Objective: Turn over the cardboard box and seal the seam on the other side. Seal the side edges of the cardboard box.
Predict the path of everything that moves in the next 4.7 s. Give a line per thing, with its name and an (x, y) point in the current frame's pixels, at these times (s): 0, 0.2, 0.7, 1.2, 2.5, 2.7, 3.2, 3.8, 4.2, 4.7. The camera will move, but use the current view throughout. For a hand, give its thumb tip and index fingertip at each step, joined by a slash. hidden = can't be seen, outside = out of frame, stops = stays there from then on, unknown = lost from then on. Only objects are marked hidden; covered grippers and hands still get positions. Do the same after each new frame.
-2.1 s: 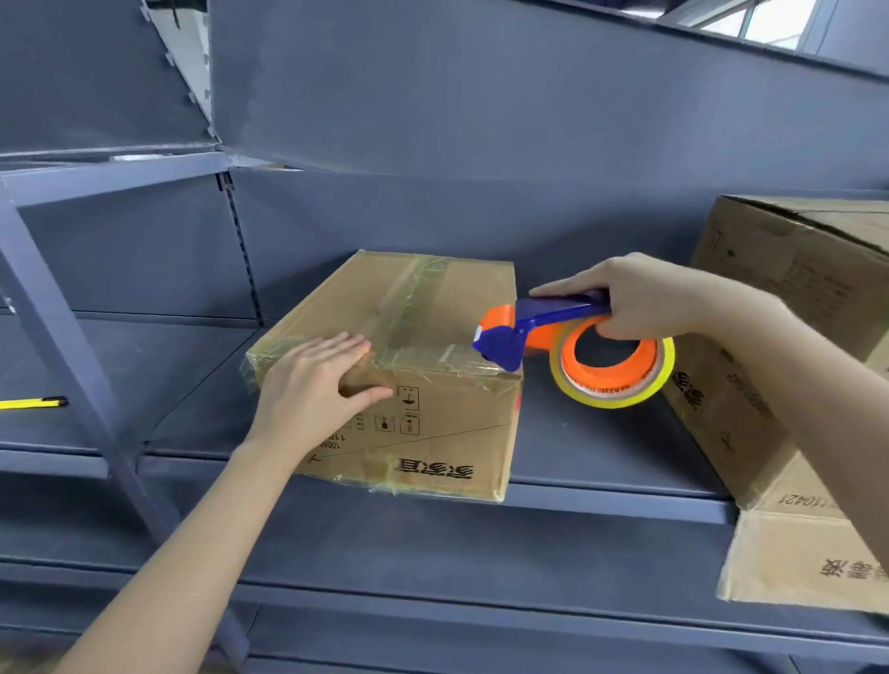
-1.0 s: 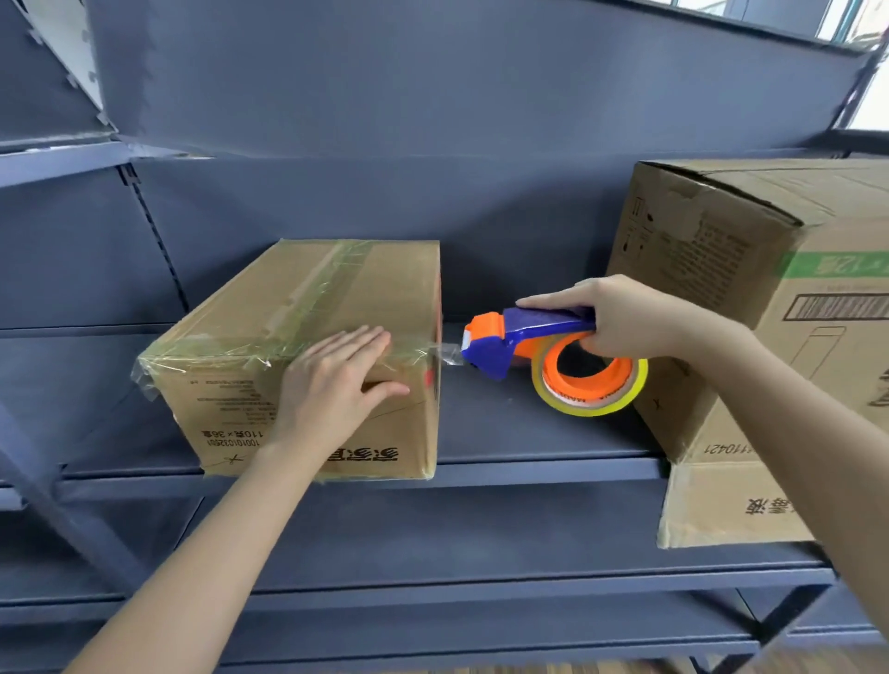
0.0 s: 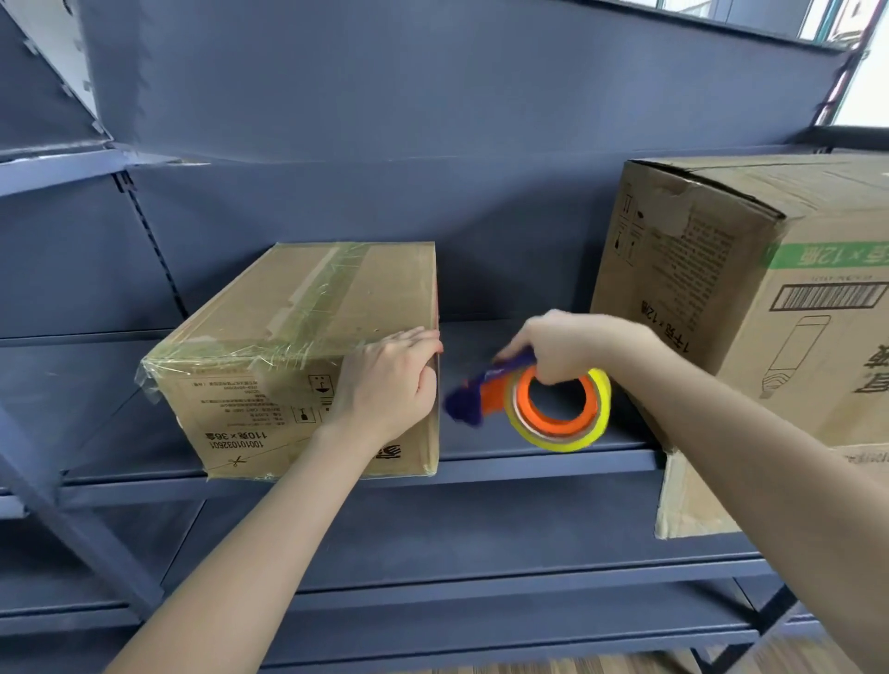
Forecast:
blue and orange tape dispenser: (535, 399) (533, 403) (402, 225) (231, 277) (266, 293) stops
left hand: (421, 360)/(439, 340) (428, 364)/(439, 349) (423, 357)/(438, 333) (252, 357)/(255, 330) (259, 364)/(248, 334) (240, 364)/(234, 341) (188, 357)/(174, 323) (185, 355)/(198, 331) (205, 362)/(208, 330) (202, 363)/(204, 341)
right hand: (534, 368)/(485, 360) (539, 381)/(493, 369) (403, 245)/(413, 161) (267, 303)/(260, 236) (334, 354)/(305, 326) (354, 349)/(316, 333) (405, 333)/(430, 309) (479, 340)/(466, 330) (475, 336)/(448, 351) (457, 334)/(449, 338)

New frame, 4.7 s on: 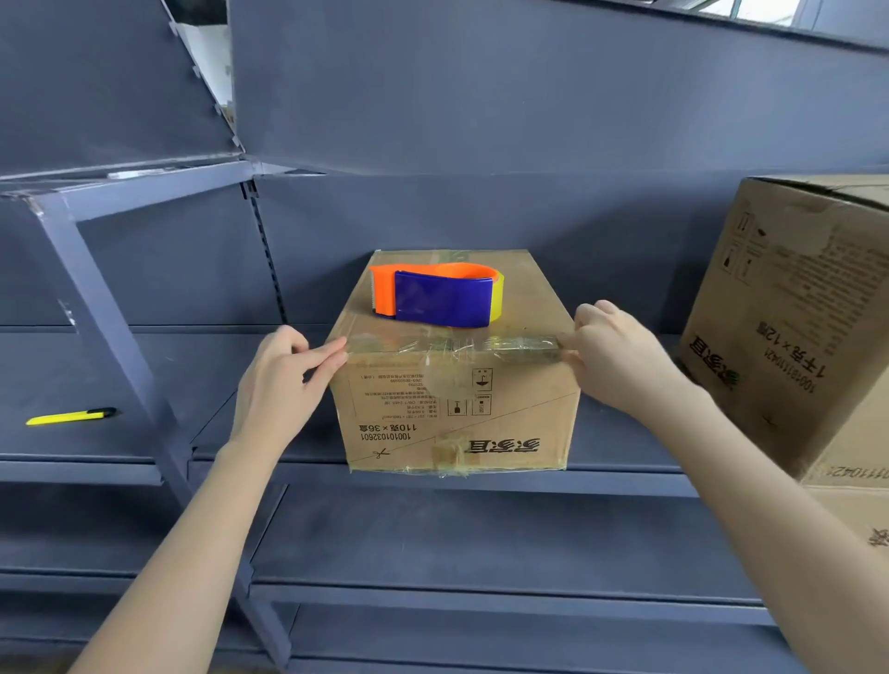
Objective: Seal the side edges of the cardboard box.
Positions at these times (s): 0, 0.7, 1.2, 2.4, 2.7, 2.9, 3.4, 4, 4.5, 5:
small taped cardboard box: (454, 361) (454, 361) (454, 361) (456, 375) (460, 382) (461, 383) (468, 383) (492, 379) (469, 386) (483, 376)
left hand: (341, 356)/(340, 337) (450, 362)/(447, 327) (463, 360)/(459, 319) (420, 410)/(416, 377) (447, 414)/(438, 354) (430, 395)/(423, 339) (436, 380)/(438, 343) (437, 387)/(419, 349) (454, 433)/(458, 352) (512, 398)/(515, 344)
right hand: (581, 344)/(569, 347) (501, 360)/(482, 326) (475, 357)/(454, 330) (485, 367)/(471, 351) (480, 356)/(488, 359) (416, 389)/(453, 369) (619, 367)/(580, 349) (496, 383)/(477, 344) (496, 383)/(489, 365) (578, 382)/(545, 342)

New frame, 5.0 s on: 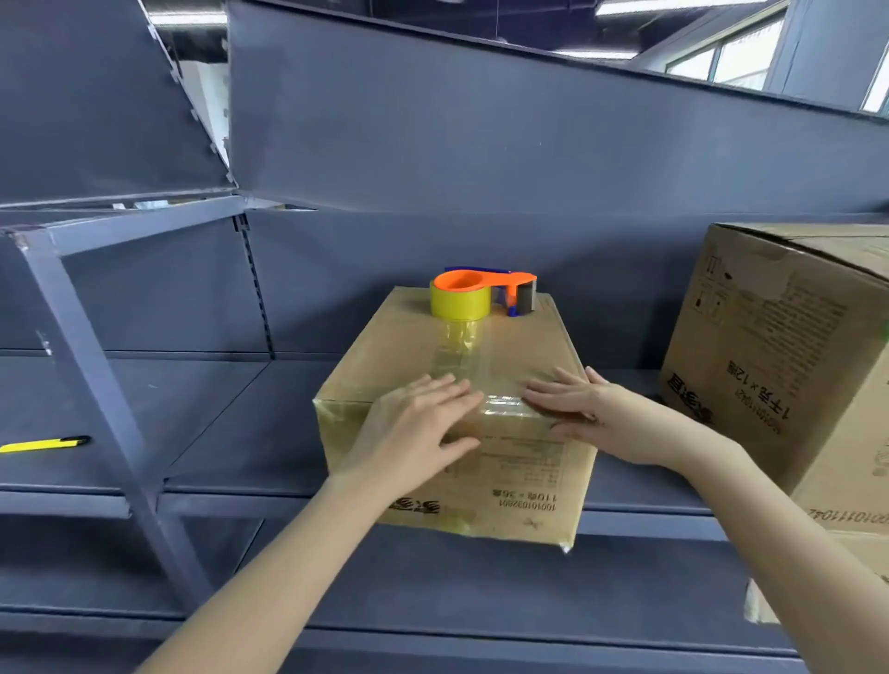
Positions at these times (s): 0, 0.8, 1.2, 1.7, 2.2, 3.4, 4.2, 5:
blue and orange tape dispenser: (481, 293) (486, 279) (420, 272) (363, 308) (364, 289) (356, 351) (453, 363) (454, 368)
left hand: (482, 439)/(487, 385) (454, 370)/(459, 358) (378, 303)/(389, 299) (338, 302)/(373, 295) (353, 318)/(364, 321) (302, 358)/(304, 356) (308, 384)/(308, 399) (333, 383)/(340, 385)
right hand: (547, 424)/(516, 383) (439, 291)/(452, 283) (403, 303)/(408, 284) (410, 353)/(396, 340) (354, 278)/(364, 301) (348, 334)/(372, 352) (435, 357)/(465, 364) (436, 348)/(462, 364)

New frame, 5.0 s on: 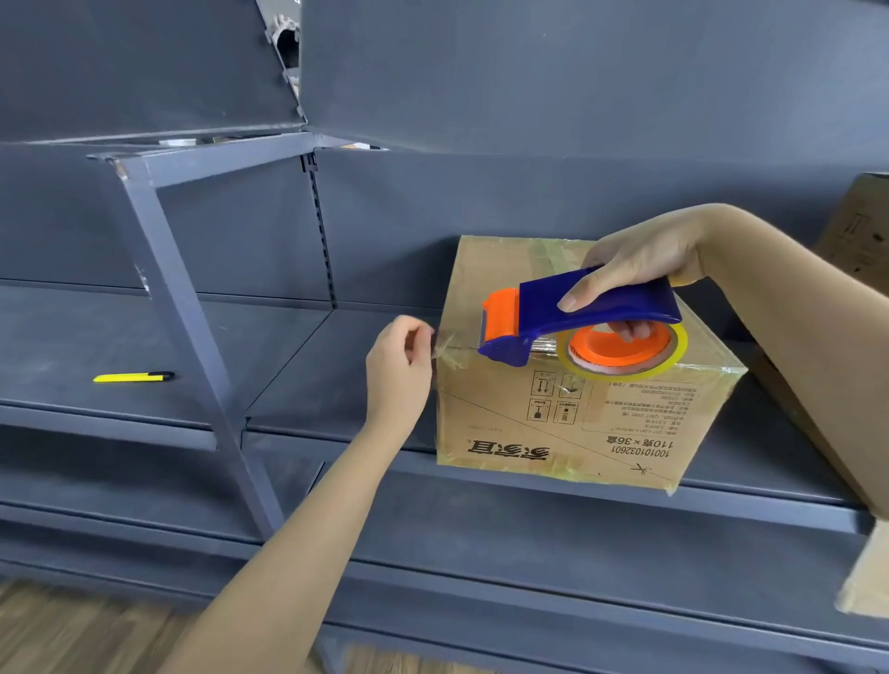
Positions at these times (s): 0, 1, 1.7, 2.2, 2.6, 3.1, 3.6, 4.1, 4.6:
small taped cardboard box: (572, 361) (572, 361) (572, 361) (572, 361) (572, 361) (534, 358) (581, 357) stops
blue and orange tape dispenser: (586, 325) (545, 321) (571, 315) (620, 319) (610, 323) (561, 322) (754, 336) (752, 339) (720, 354)
left hand: (423, 333)/(430, 336) (457, 372)/(454, 351) (468, 372)/(470, 347) (486, 377)/(479, 329) (516, 383)/(503, 354) (474, 367)/(471, 351) (506, 365)/(485, 322) (628, 398)/(596, 337) (594, 390)/(582, 344)
right hand: (562, 302)/(570, 321) (516, 298)/(536, 317) (549, 293)/(559, 312) (609, 294)/(605, 315) (588, 297)/(590, 319) (542, 294)/(547, 316) (738, 307)/(757, 331) (747, 315)/(741, 335) (715, 326)/(705, 346)

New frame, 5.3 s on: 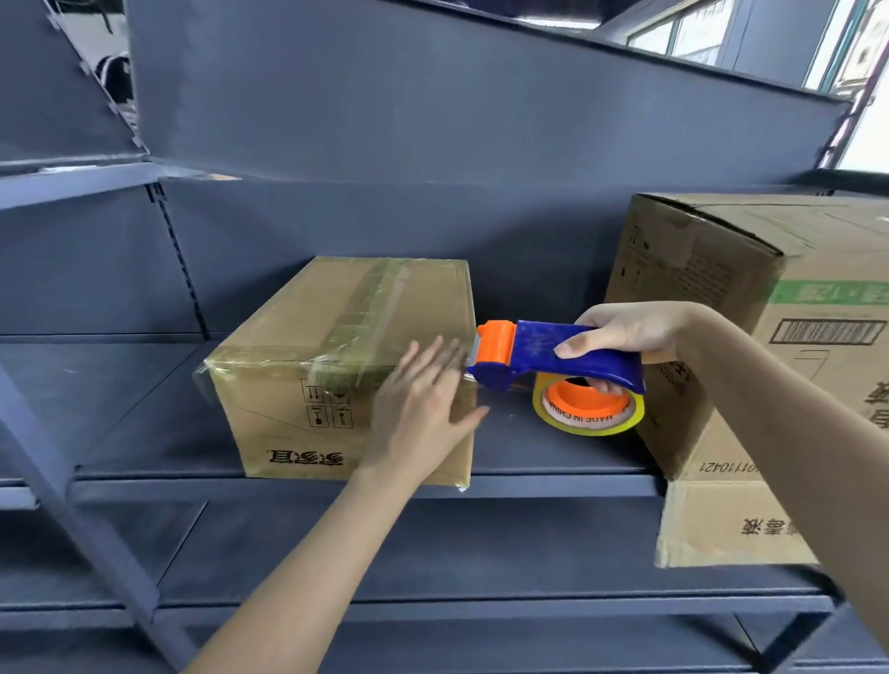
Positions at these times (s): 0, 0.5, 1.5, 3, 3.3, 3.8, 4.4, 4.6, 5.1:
blue and orange tape dispenser: (558, 371) (573, 372) (512, 403) (511, 428) (531, 364) (341, 300) (307, 295) (301, 298) (301, 298)
left hand: (478, 407)/(452, 353) (476, 391)/(464, 359) (416, 373)/(408, 361) (421, 402)/(410, 379) (450, 396)/(428, 366) (311, 373)/(312, 354) (273, 381)/(262, 368) (263, 384)/(244, 364) (195, 375)/(179, 382)
right hand: (551, 348)/(558, 367) (562, 347)/(566, 368) (490, 378)/(506, 397) (491, 390)/(504, 416) (501, 335)/(533, 359) (334, 303)/(373, 299) (293, 350)/(302, 325) (291, 381)/(273, 348) (270, 376)/(248, 347)

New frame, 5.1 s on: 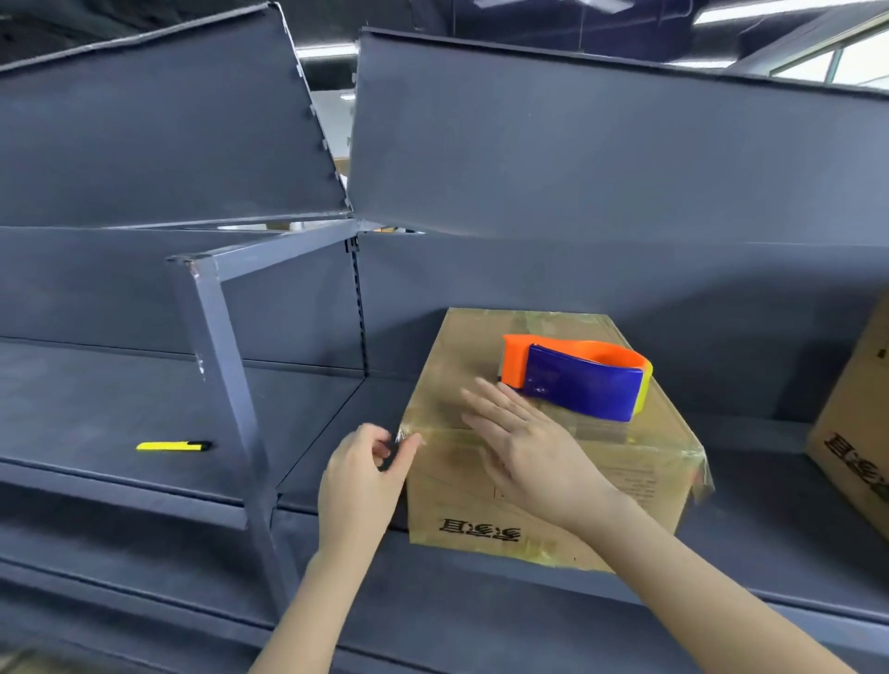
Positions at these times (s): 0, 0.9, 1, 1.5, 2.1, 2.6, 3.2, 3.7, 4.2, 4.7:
left hand: (416, 438)/(396, 441) (410, 438)/(368, 453) (414, 437)/(380, 451) (454, 437)/(428, 451) (611, 460)/(608, 429) (672, 471)/(666, 432) (756, 485)/(760, 449) (763, 484)/(775, 454) (758, 486)/(768, 451) (746, 490)/(762, 450)
right hand: (488, 448)/(466, 415) (430, 439)/(398, 406) (431, 436)/(399, 402) (463, 441)/(443, 401) (668, 463)/(634, 438) (699, 465)/(672, 443) (807, 465)/(780, 431) (773, 483)/(772, 475) (768, 467)/(757, 465) (761, 459)/(746, 455)

